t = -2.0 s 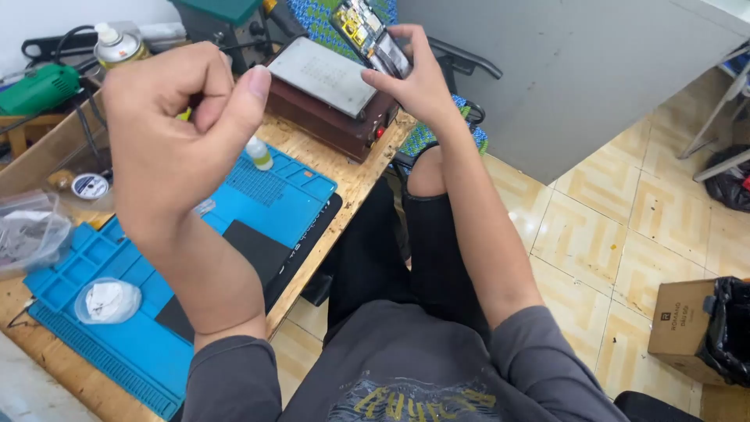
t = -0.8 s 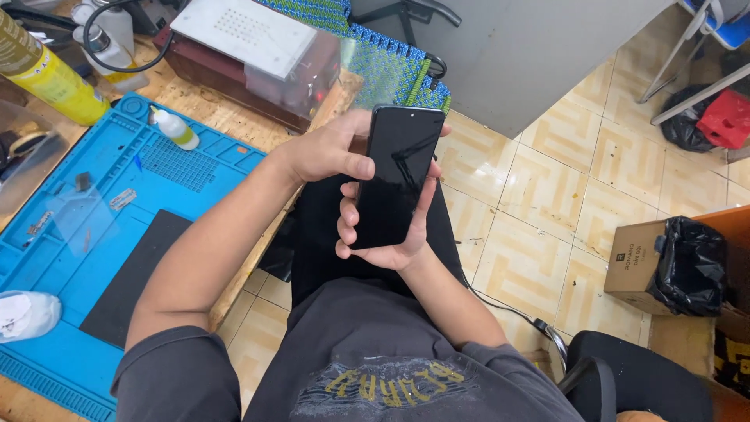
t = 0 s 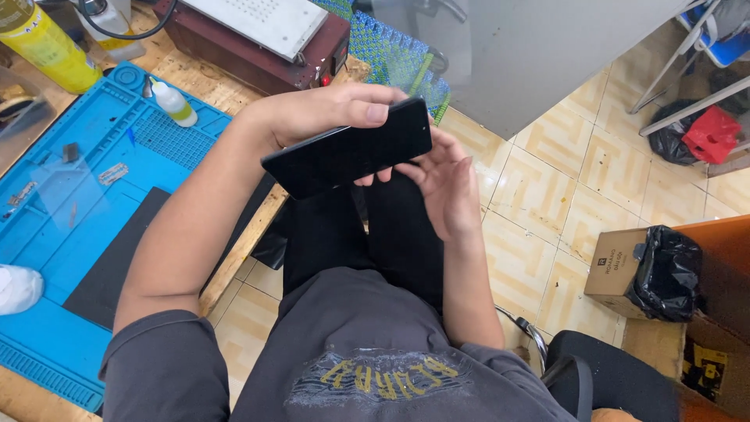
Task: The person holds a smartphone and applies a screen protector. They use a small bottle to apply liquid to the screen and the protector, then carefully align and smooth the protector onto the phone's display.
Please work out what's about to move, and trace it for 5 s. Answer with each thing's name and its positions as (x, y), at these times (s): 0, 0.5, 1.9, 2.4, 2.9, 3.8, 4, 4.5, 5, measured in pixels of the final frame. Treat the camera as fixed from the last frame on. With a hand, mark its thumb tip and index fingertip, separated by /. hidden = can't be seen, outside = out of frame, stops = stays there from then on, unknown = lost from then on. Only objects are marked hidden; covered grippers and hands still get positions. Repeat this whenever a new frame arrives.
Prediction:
black smartphone: (349, 149) (339, 162) hidden outside outside (152, 11) (148, 34) (167, 25) (381, 62)
clear plastic film: (412, 70) (439, 65) hidden outside outside outside (362, 3) (439, 51) (486, 80)
small squeeze bottle with yellow label: (173, 103) (173, 103) (173, 103) (178, 97) (381, 145) (387, 90) (330, 125) (259, 146) (215, 159)
right hand: (466, 156)/(420, 133) (395, 167)/(395, 124) (176, 101)/(174, 77) (169, 115)/(166, 88) (359, 149)/(377, 110) (360, 95)/(380, 39) (313, 135)/(321, 97) (212, 173)/(205, 135) (489, 131)/(460, 116)

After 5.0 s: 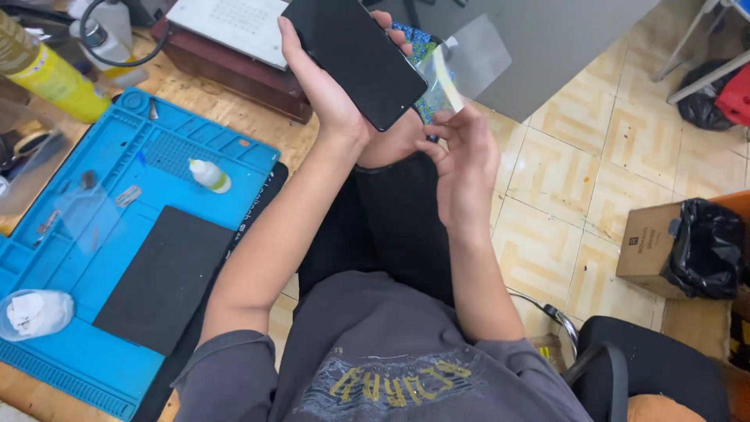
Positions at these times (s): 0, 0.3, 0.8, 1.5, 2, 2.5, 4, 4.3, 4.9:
black smartphone: (354, 59) (375, 82) (361, 91) (356, 92) (349, 97) (344, 100) stops
clear plastic film: (466, 64) (500, 71) (481, 80) (458, 81) (455, 81) (461, 80) (452, 87) stops
left hand: (288, 17)/(373, 20) (301, 65)/(387, 16) (297, 75)/(368, 34) (305, 76)/(367, 40) (300, 79)/(358, 45) (295, 84)/(353, 50) (289, 83)/(348, 54) stops
right hand: (475, 118)/(446, 105) (463, 101)/(447, 103) (433, 110)/(429, 113) (418, 114)/(417, 125) (412, 121)/(413, 128) (407, 126)/(407, 131) (412, 125)/(407, 146) stops

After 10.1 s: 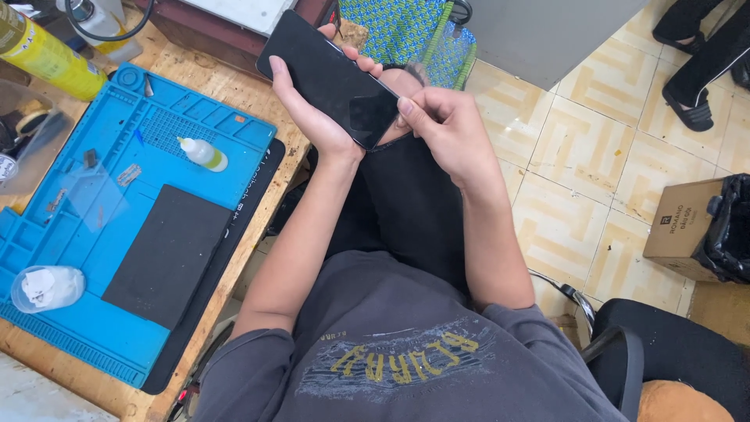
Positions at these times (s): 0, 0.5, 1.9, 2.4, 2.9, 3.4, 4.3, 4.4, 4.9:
clear plastic film: (443, 54) (450, 42) (428, 38) (407, 34) (413, 46) (435, 47) (450, 55) (449, 54) (445, 51)
left hand: (278, 60)/(336, 33) (286, 41)/(344, 25) (289, 37)/(353, 29) (300, 43)/(350, 34) (296, 44)/(341, 34) (296, 48)/(345, 31) (295, 55)/(340, 34) (294, 56)/(339, 36) (291, 58)/(333, 41)
right hand: (398, 103)/(398, 124) (403, 101)/(405, 123) (399, 83)/(405, 97) (387, 76)/(397, 88) (403, 79)/(394, 93) (398, 88)/(404, 104) (404, 95)/(406, 108) (403, 98)/(407, 112) (400, 91)/(401, 108)

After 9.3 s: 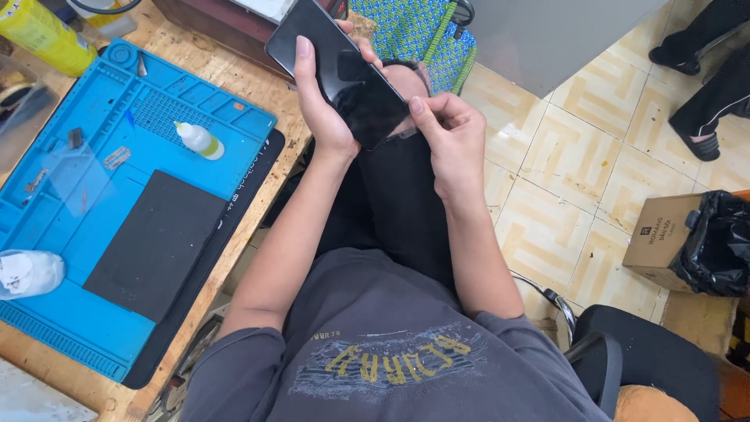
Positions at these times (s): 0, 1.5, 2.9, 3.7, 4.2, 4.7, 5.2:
clear plastic film: (455, 59) (449, 56) (447, 48) (441, 66) stops
left hand: (304, 43)/(351, 32) (302, 36)/(354, 29) (312, 33)/(365, 32) (313, 36)/(360, 33) (315, 39)/(361, 32) stops
right hand: (412, 98)/(409, 109) (407, 94)/(410, 104) (404, 76)/(405, 88) (403, 90)/(407, 100) stops

